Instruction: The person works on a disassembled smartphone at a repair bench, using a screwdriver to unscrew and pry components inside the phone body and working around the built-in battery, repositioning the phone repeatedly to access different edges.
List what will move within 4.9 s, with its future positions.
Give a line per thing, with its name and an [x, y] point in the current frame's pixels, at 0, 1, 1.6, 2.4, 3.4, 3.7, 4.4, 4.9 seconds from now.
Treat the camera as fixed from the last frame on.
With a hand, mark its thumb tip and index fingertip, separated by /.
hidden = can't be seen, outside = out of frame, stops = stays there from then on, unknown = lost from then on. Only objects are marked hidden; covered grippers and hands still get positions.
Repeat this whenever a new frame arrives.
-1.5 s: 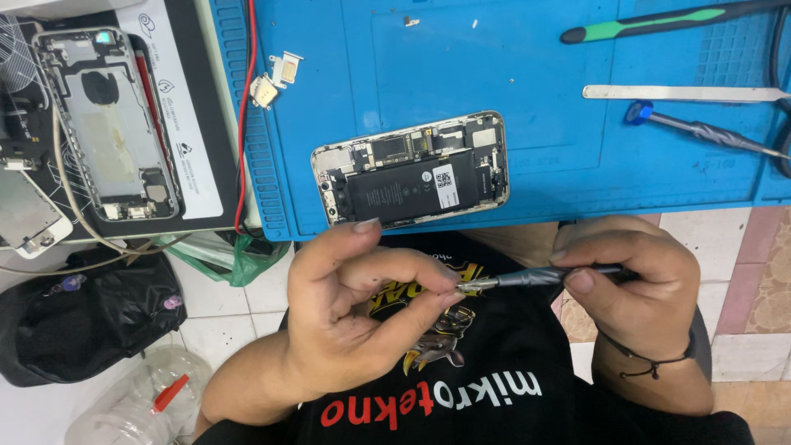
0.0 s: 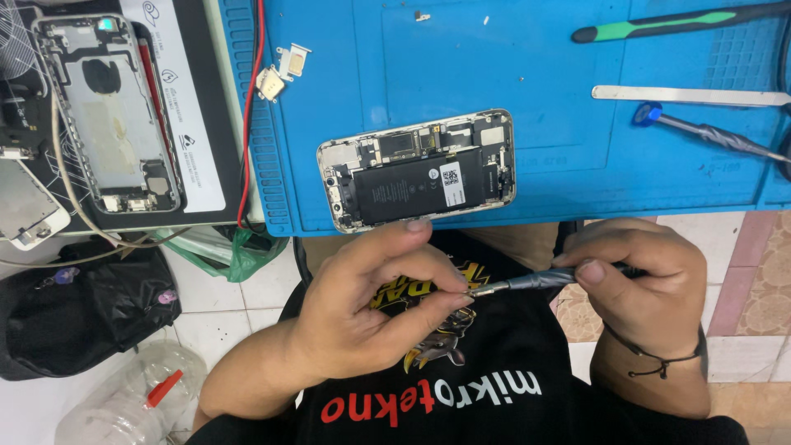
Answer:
opened smartphone with black battery: [417, 172] [417, 172] [417, 172] [417, 172] [402, 179] [444, 194] [476, 189] [475, 190]
gray screwdriver with black cap: [554, 278] [550, 265] [550, 276] [551, 282] [731, 218] [712, 189] [583, 150] [562, 170]
left hand: [454, 304]/[424, 221] [447, 285]/[379, 220] [445, 301]/[377, 239] [450, 313]/[391, 250] [361, 249]/[289, 96] [436, 281]/[344, 83] [458, 288]/[418, 113] [453, 289]/[410, 112]
right hand: [580, 266]/[575, 265] [590, 252]/[580, 255] [583, 264]/[570, 260] [582, 275]/[574, 266] outside/[781, 224] [768, 219]/[783, 187] [641, 187]/[676, 169] [621, 198]/[652, 183]

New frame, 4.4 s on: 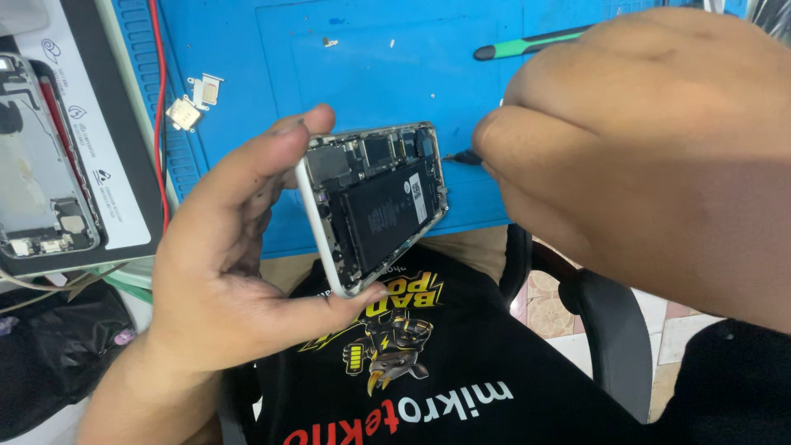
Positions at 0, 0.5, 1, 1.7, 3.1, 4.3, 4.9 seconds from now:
opened smartphone with black battery: [374, 201] [374, 203] [372, 202] [369, 201] [344, 192] [345, 184] [345, 184]
gray screwdriver with black cap: [473, 158] [459, 178] [457, 178] hidden [587, 183] [547, 207] [536, 185]
left hand: [370, 299]/[299, 134] [367, 300]/[293, 133] [367, 299]/[292, 134] [362, 302]/[287, 136] [301, 269]/[234, 164] [363, 165]/[342, 96] [326, 113]/[316, 83]
right hand: [527, 188]/[549, 170] [514, 199]/[533, 184] [510, 202]/[531, 185] [510, 214]/[525, 190] [612, 196]/[625, 164] [577, 214]/[592, 208] [555, 201]/[567, 190]

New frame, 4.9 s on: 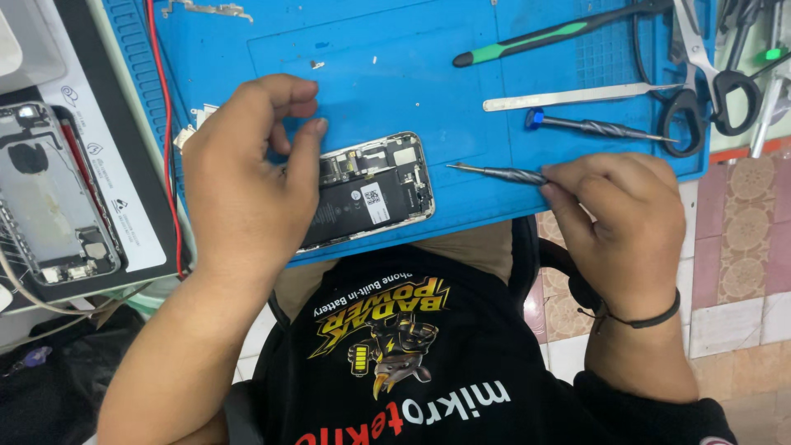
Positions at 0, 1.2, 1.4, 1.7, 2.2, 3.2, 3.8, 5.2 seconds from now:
gray screwdriver with black cap: [525, 177] hidden hidden hidden hidden [501, 167] stops
gray screwdriver with blue cap: [599, 127] [478, 158] [475, 160] [463, 158] [446, 159] [425, 152] [437, 146] [502, 137]
left hand: [315, 123]/[303, 97] [416, 284]/[378, 195] [415, 283]/[379, 196] [416, 285]/[381, 195] [414, 284]/[378, 197] [413, 289]/[372, 196] [408, 296]/[373, 213] [266, 157]/[214, 80]
right hand: [546, 191]/[555, 178] [451, 160]/[505, 127] [443, 162]/[505, 138] [433, 163]/[483, 131] [423, 166]/[458, 130] [448, 186]/[431, 138] [437, 163]/[422, 113] [485, 151]/[501, 123]

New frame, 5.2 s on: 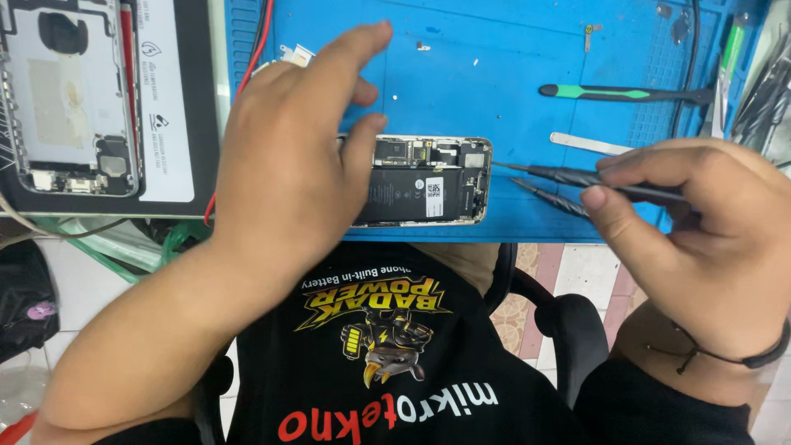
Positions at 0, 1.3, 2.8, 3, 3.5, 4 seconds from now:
gray screwdriver with blue cap: [593, 180] [513, 180] [580, 202] [602, 184] [640, 212] [619, 199]
left hand: [384, 137]/[390, 53] [443, 282]/[460, 202] [442, 199]/[448, 136] [393, 129]/[385, 68] [378, 103]/[379, 14] [377, 248]/[393, 119]
right hand: [587, 190]/[620, 172] [532, 229]/[530, 177] [600, 225]/[623, 202] [609, 204]/[643, 186] [638, 228]/[666, 222] [625, 220]/[643, 212]

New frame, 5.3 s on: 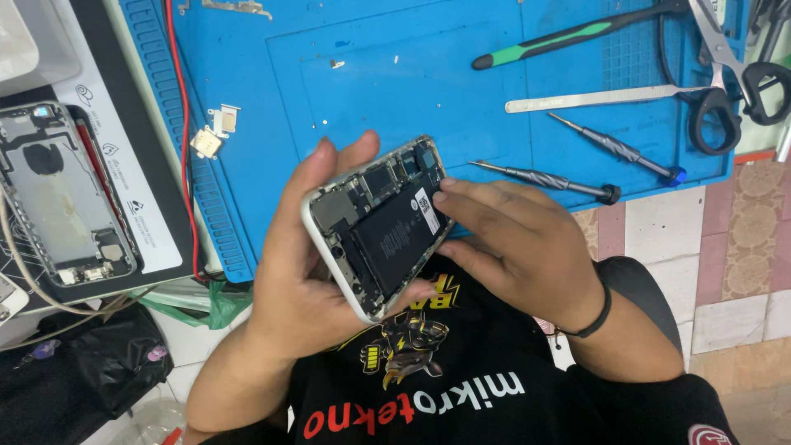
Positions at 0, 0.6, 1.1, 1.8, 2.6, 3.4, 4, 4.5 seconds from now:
opened smartphone with black battery: [378, 227] [397, 215] [311, 257] [298, 245] [360, 215] [331, 237] stops
gray screwdriver with black cap: [546, 179] [541, 175] [539, 153] [522, 141] [537, 187] [505, 252] [494, 265] [558, 242]
left hand: [420, 305]/[324, 153] [474, 263]/[398, 147] [411, 283]/[286, 180] [311, 258]/[175, 224] [360, 275]/[265, 192] [389, 321]/[304, 209] [376, 322]/[293, 255] [323, 304]/[189, 190]
right hand: [447, 247]/[446, 197] [555, 192]/[565, 174] [557, 167]/[570, 151] [527, 158]/[544, 143] [547, 208]/[557, 181] [533, 261]/[524, 233] [517, 270]/[508, 249] [585, 255]/[590, 227]

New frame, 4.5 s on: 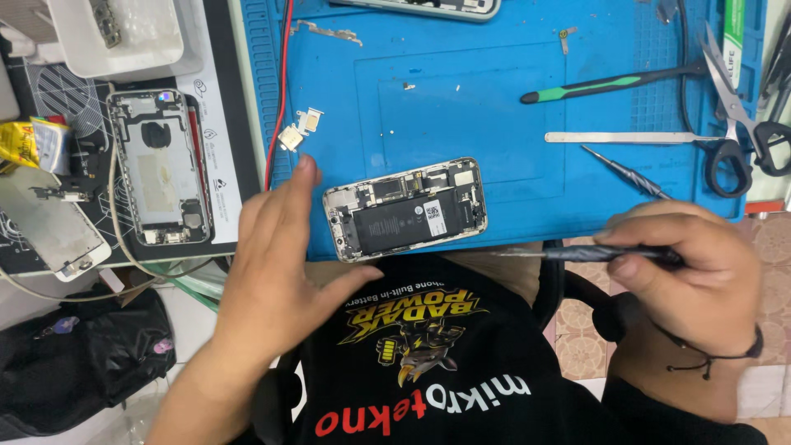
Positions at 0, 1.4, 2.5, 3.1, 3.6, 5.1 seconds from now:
opened smartphone with black battery: [405, 210] [456, 218] [450, 221] [449, 221] [448, 221] hidden
gray screwdriver with black cap: [586, 253] [522, 199] hidden hidden hidden hidden
left hand: [375, 281]/[303, 161] [480, 285]/[415, 153] [473, 286]/[406, 157] stops
right hand: [611, 265]/[617, 240] [569, 215]/[597, 207] [527, 248]/[569, 193] [523, 261]/[568, 196] [530, 246]/[568, 192] [545, 223]/[564, 194]

